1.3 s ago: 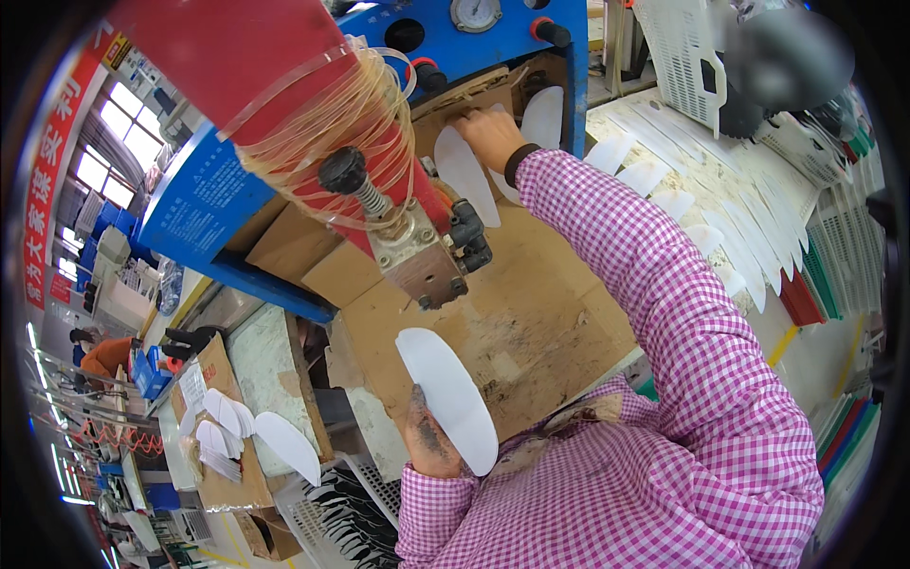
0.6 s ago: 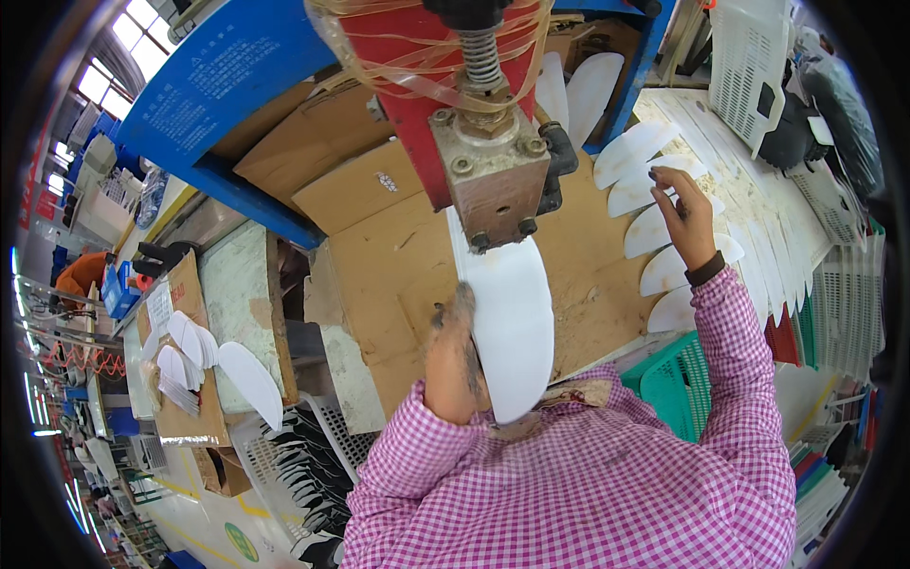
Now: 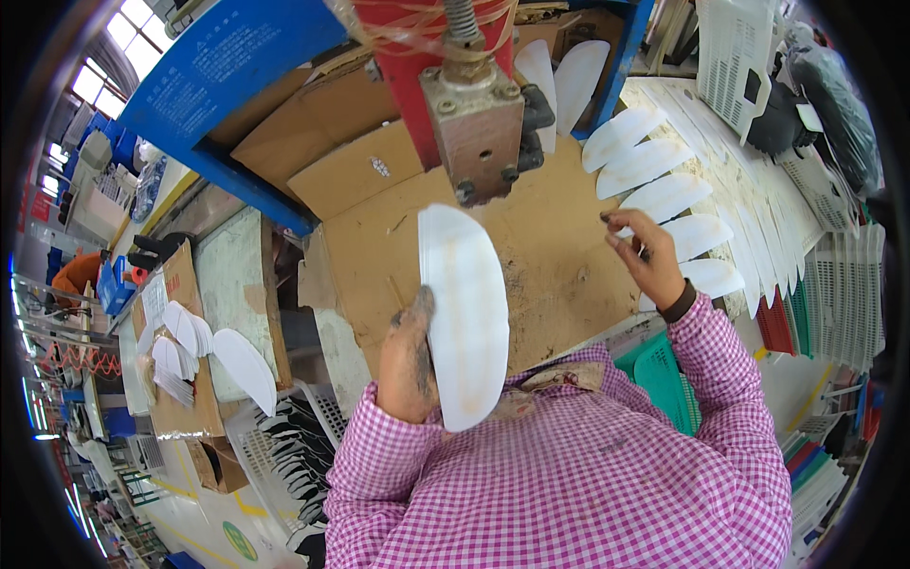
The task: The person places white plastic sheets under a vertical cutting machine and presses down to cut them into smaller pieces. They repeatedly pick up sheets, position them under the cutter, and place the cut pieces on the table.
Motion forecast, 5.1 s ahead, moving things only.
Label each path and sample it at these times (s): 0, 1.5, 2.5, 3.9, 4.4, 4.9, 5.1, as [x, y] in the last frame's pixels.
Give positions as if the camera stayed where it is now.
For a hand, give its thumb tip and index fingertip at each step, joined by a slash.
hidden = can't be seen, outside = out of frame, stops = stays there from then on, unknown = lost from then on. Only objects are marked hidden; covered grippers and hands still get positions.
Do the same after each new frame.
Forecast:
white half-oval plastic sheet (or stack of sheets): [465, 316] [412, 323] [500, 311] [412, 301] [386, 335] [386, 376] [393, 377]
white half-oval plastic sheet: hidden [437, 134] [413, 134] stops
white half-oval plastic sheet: hidden hidden hidden [398, 279] [349, 245] [384, 161] [382, 151]
white half-oval plastic sheet: hidden hidden hidden hidden [354, 285] [378, 314] [386, 314]
left hand: [420, 290]/[451, 283] [379, 317]/[403, 302] [457, 298]/[481, 291] [374, 297]/[388, 272] [333, 307]/[336, 288] [349, 335]/[358, 321] [357, 335]/[363, 322]
right hand: [611, 241]/[610, 221] [454, 74]/[448, 68] [581, 141]/[574, 125] [489, 319]/[493, 318] [450, 203]/[444, 206] [404, 95]/[406, 92] [387, 95]/[389, 87]

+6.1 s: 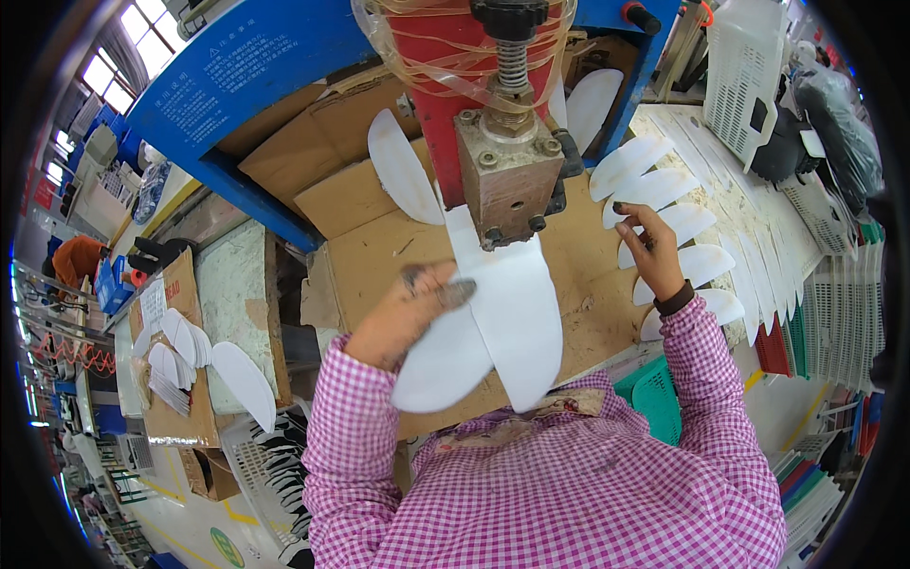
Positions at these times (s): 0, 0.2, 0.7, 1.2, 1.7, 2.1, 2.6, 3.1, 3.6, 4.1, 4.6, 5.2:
white half-oval plastic sheet (or stack of sheets): [441, 363] [411, 280] [416, 417] [390, 370] [353, 384] [348, 395] [422, 378] [516, 322] [459, 263] [437, 331] [310, 235] [316, 231]
white half-oval plastic sheet: [512, 309] [474, 247] [489, 363] [380, 287] [345, 220] [358, 186] [350, 189] stops
left hand: [468, 293]/[466, 276] [422, 203]/[404, 193] [455, 362]/[465, 348] [356, 314]/[364, 299] [330, 371]/[341, 360] [325, 383]/[330, 371] [391, 361]/[389, 352] [473, 305]/[484, 301] [404, 216]/[409, 208] [403, 321]/[407, 315] [293, 230]/[289, 219] [281, 241]/[276, 236]
right hand: [621, 228]/[622, 209] [607, 225]/[607, 206] [588, 302]/[585, 280] [469, 336]/[475, 334] [378, 143]/[376, 142] [358, 133]/[351, 126] [419, 189]/[411, 164] [636, 250]/[636, 240] [618, 256]/[617, 246] [560, 345]/[558, 326] [541, 363]/[540, 348] [553, 366]/[551, 351]

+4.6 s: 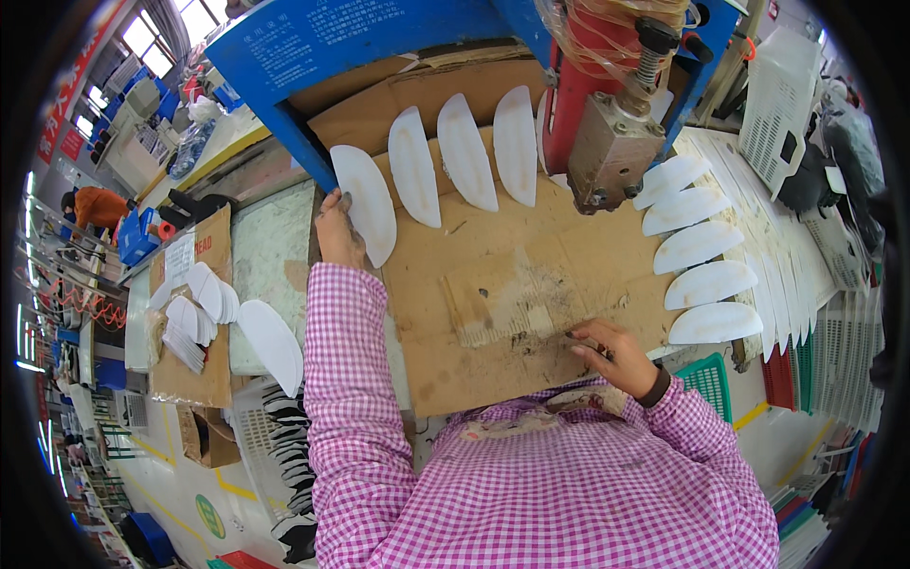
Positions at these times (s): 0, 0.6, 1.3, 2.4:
left hand: [346, 197]/[344, 186] [331, 207]/[325, 203] [327, 415]/[333, 410] [395, 388]/[385, 366]
right hand: [579, 351]/[579, 337] [590, 355]/[589, 341] [564, 396]/[556, 378] [476, 361]/[479, 356]

